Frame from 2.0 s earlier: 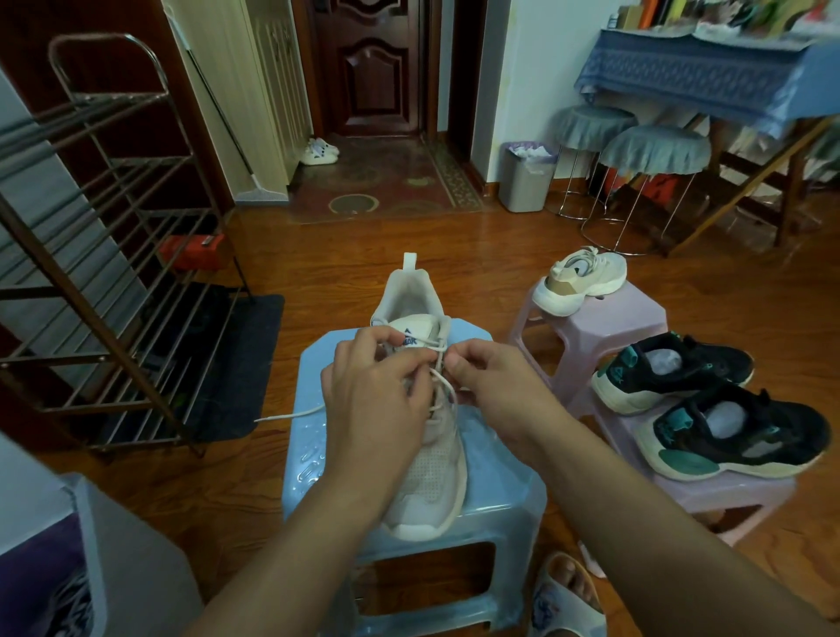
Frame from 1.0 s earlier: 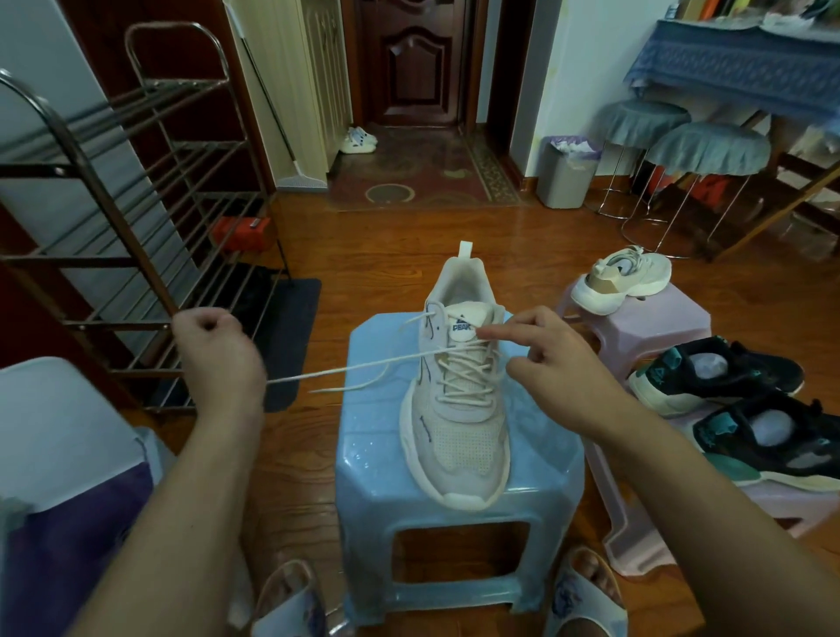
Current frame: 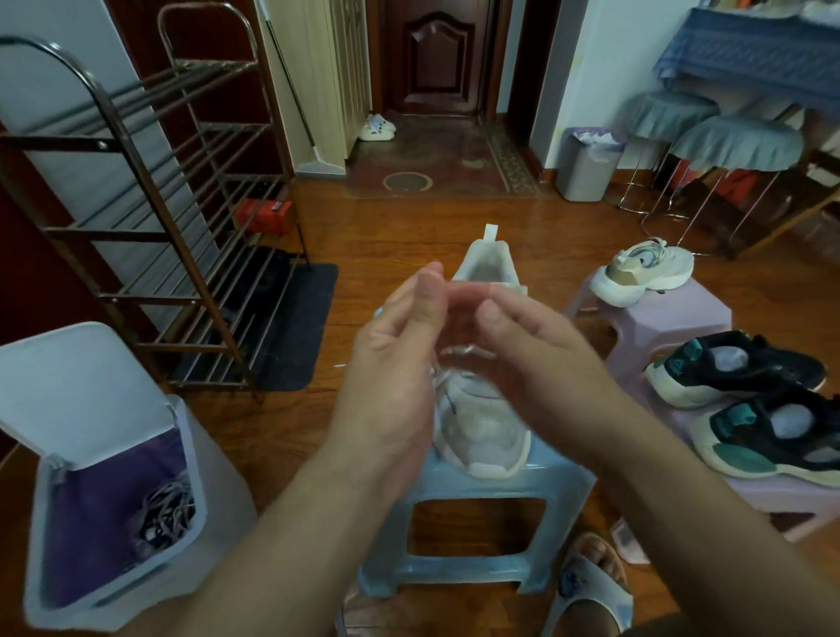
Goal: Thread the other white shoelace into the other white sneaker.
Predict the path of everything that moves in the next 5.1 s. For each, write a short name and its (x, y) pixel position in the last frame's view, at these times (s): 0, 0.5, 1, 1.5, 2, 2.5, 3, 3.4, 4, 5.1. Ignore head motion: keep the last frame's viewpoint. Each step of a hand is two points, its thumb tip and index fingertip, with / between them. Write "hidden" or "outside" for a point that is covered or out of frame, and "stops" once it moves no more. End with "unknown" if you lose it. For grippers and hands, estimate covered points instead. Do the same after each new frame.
white sneaker: (482, 381) (486, 364) (491, 365) (491, 363) (486, 364) (482, 362) (481, 359) (479, 324) (475, 372) (471, 373)
white shoelace: (467, 355) (497, 340) (494, 343) (494, 333) (491, 342) (482, 333) (482, 334) (511, 356) (466, 345) (459, 345)
left hand: (432, 275)/(486, 289) (467, 326)/(478, 321) (473, 322)/(478, 317) (475, 320)/(468, 321) (478, 325)/(488, 323) (271, 255)/(276, 245) (409, 378)/(404, 415) (551, 352)/(567, 378) (435, 315)/(443, 341) (442, 312)/(441, 336)
right hand: (462, 313)/(427, 303) (595, 289)/(593, 281) (505, 317)/(505, 323) (500, 320)/(490, 318) (500, 321)/(498, 320) (493, 333)/(501, 317) (491, 344)/(512, 318) (511, 344)/(523, 331) (483, 318)/(474, 308) (458, 315)/(445, 301)

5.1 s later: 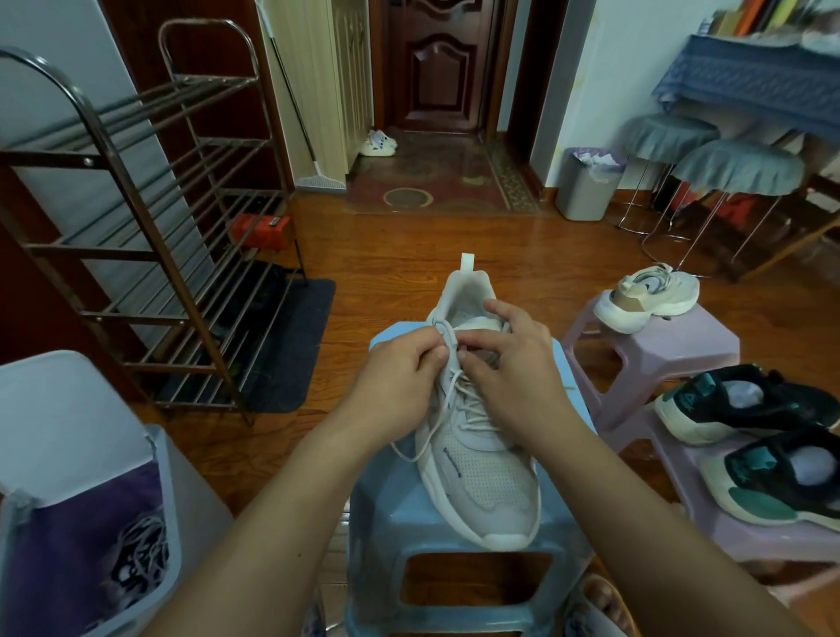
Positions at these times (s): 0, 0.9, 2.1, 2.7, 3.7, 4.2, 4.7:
white sneaker: (472, 414) (476, 408) (485, 409) (497, 418) stops
white shoelace: (459, 384) (476, 368) (488, 374) (510, 382) (502, 384) (504, 389) (515, 398)
left hand: (442, 346)/(440, 373) (440, 330)/(434, 363) (469, 354)/(449, 298) (499, 304)/(528, 311) (485, 300)/(503, 304) (502, 315)/(513, 294) (505, 326)/(504, 332)
right hand: (460, 349)/(445, 334) (641, 302)/(653, 306) (490, 322)/(483, 326) (514, 315)/(504, 285) (503, 335)/(502, 333) (506, 336)/(516, 335) (512, 343)/(515, 338)

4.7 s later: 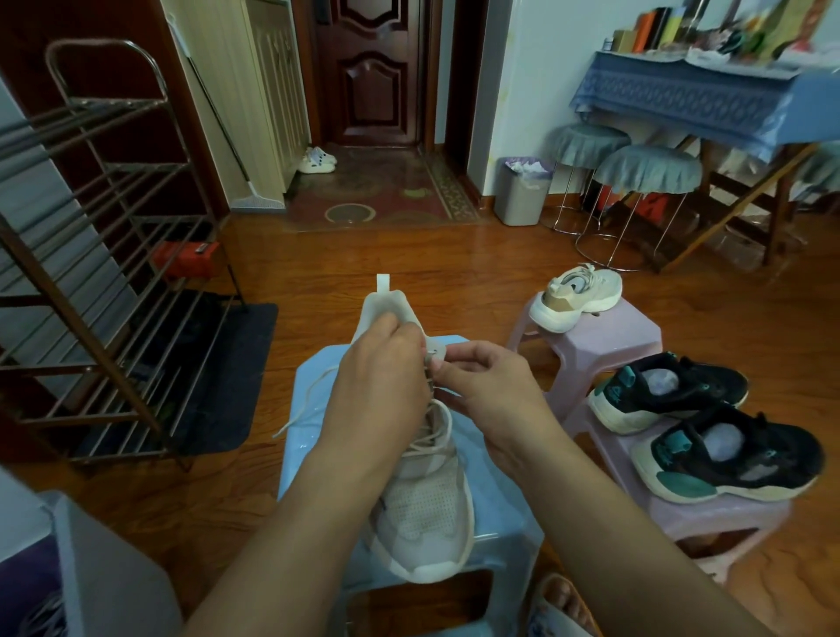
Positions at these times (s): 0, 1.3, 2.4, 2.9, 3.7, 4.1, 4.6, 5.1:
white sneaker: (423, 444) (402, 435) stops
white shoelace: (436, 418) (399, 400) (397, 397) (399, 328) (400, 400) (395, 384) stops
left hand: (420, 346)/(420, 352) (350, 357)/(360, 320) (324, 352)/(346, 347) (430, 328)/(449, 364) (405, 358)/(420, 353) (378, 325)/(373, 324) (379, 328)/(380, 327) (318, 343)/(357, 351)
right hand: (428, 362)/(432, 356) (448, 351)/(449, 354) (446, 352)/(445, 356) (339, 165)/(303, 184) (437, 308)/(418, 337) (375, 296)/(382, 347) (387, 285)/(380, 292) (481, 326)/(447, 324)

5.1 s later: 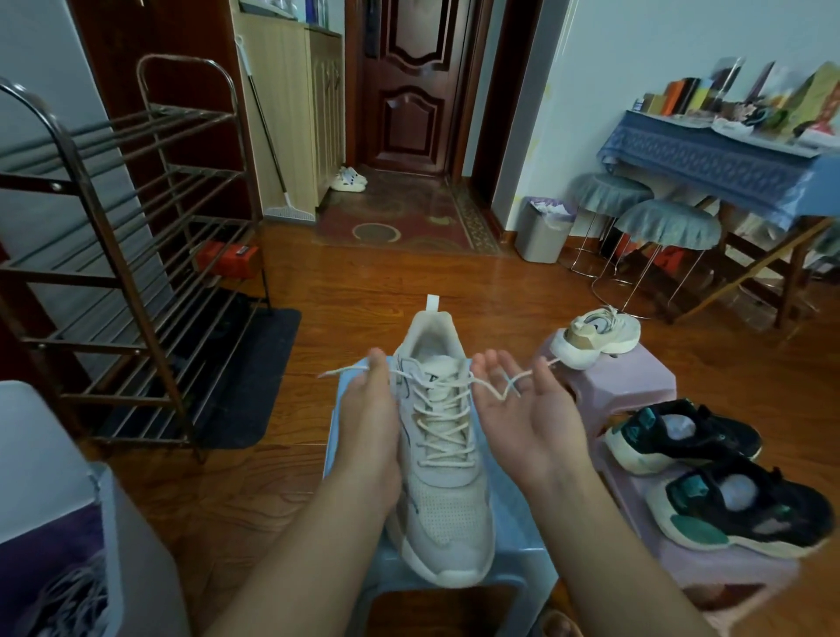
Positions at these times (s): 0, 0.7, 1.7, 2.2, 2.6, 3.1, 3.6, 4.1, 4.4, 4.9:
white shoelace: (442, 397) (458, 414) (445, 399) (442, 398) (445, 395) (438, 396) (437, 391) (443, 398) (441, 391) (447, 397)
left hand: (384, 351)/(416, 363) (460, 344)/(472, 363) (451, 343)/(470, 363) (451, 369)/(459, 362) (442, 341)/(442, 340) (397, 334)/(423, 342) (402, 314)/(432, 339) (449, 321)/(471, 367) (438, 334)/(455, 347) (431, 341)/(434, 334)
right hand: (528, 353)/(496, 348) (556, 339)/(536, 336) (455, 370)/(463, 368) (446, 362)/(436, 360) (456, 343)/(437, 338) (470, 342)/(466, 345) (467, 334)/(462, 333) (438, 319)/(430, 321) (481, 308)/(464, 317) (445, 346)/(439, 356)

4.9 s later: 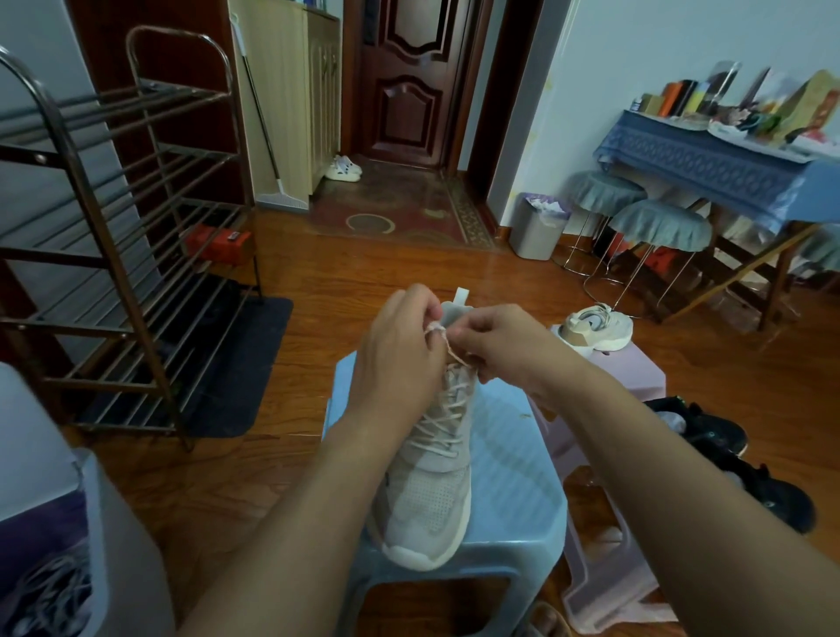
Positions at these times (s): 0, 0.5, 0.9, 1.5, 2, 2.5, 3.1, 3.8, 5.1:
white sneaker: (433, 436) (433, 436) (442, 440) (441, 436) (443, 436) (444, 435) (448, 437) (441, 419) (685, 320)
white shoelace: (449, 387) (441, 382) (447, 394) (447, 394) (446, 392) (447, 393) (452, 396) (421, 377) (704, 299)
left hand: (434, 331)/(438, 323) (416, 351)/(413, 354) (433, 371)/(410, 381) (422, 377)/(417, 383) (428, 387)/(411, 400) (439, 380)/(412, 381) (438, 411)/(409, 404) (346, 475)/(352, 388) (570, 326)/(572, 304)
right hand: (448, 335)/(441, 345) (484, 349)/(482, 338) (449, 379)/(449, 386) (461, 403)/(460, 394) (465, 396)/(466, 421) (460, 391)/(465, 424) (467, 426)/(462, 446) (515, 396)/(489, 380) (664, 332)/(679, 328)

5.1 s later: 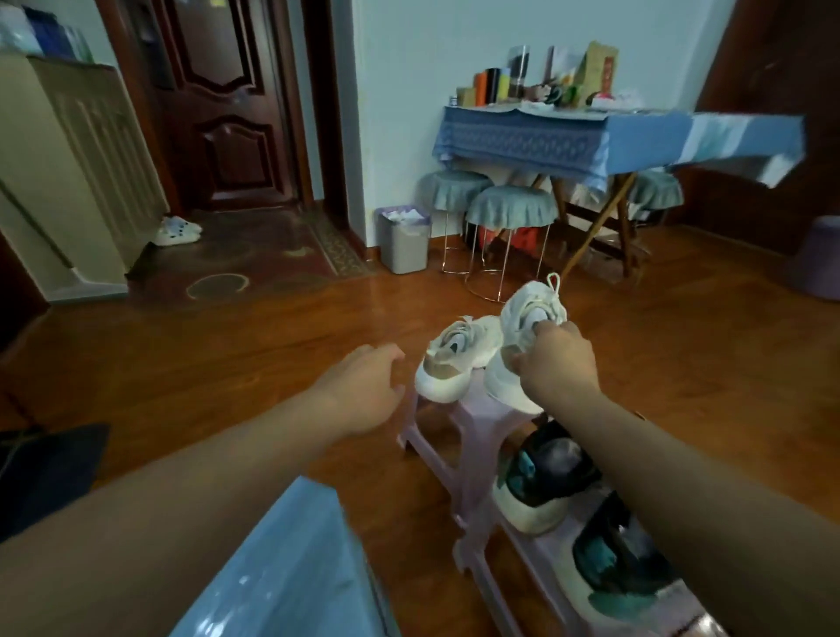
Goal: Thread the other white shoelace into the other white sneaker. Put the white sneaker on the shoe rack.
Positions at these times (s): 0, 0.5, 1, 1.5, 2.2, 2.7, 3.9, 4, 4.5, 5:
white sneaker: (528, 335) (538, 322) (16, 122) outside outside outside stops
white shoelace: (538, 302) (547, 278) outside outside outside outside hidden hidden hidden hidden
white sneaker: (457, 355) (450, 332) outside outside outside outside stops
left hand: (403, 382)/(403, 348) (438, 343)/(434, 338) outside outside outside unknown
right hand: (516, 349)/(533, 336) (537, 337)/(549, 332) (15, 90)/(27, 79) outside outside outside unknown

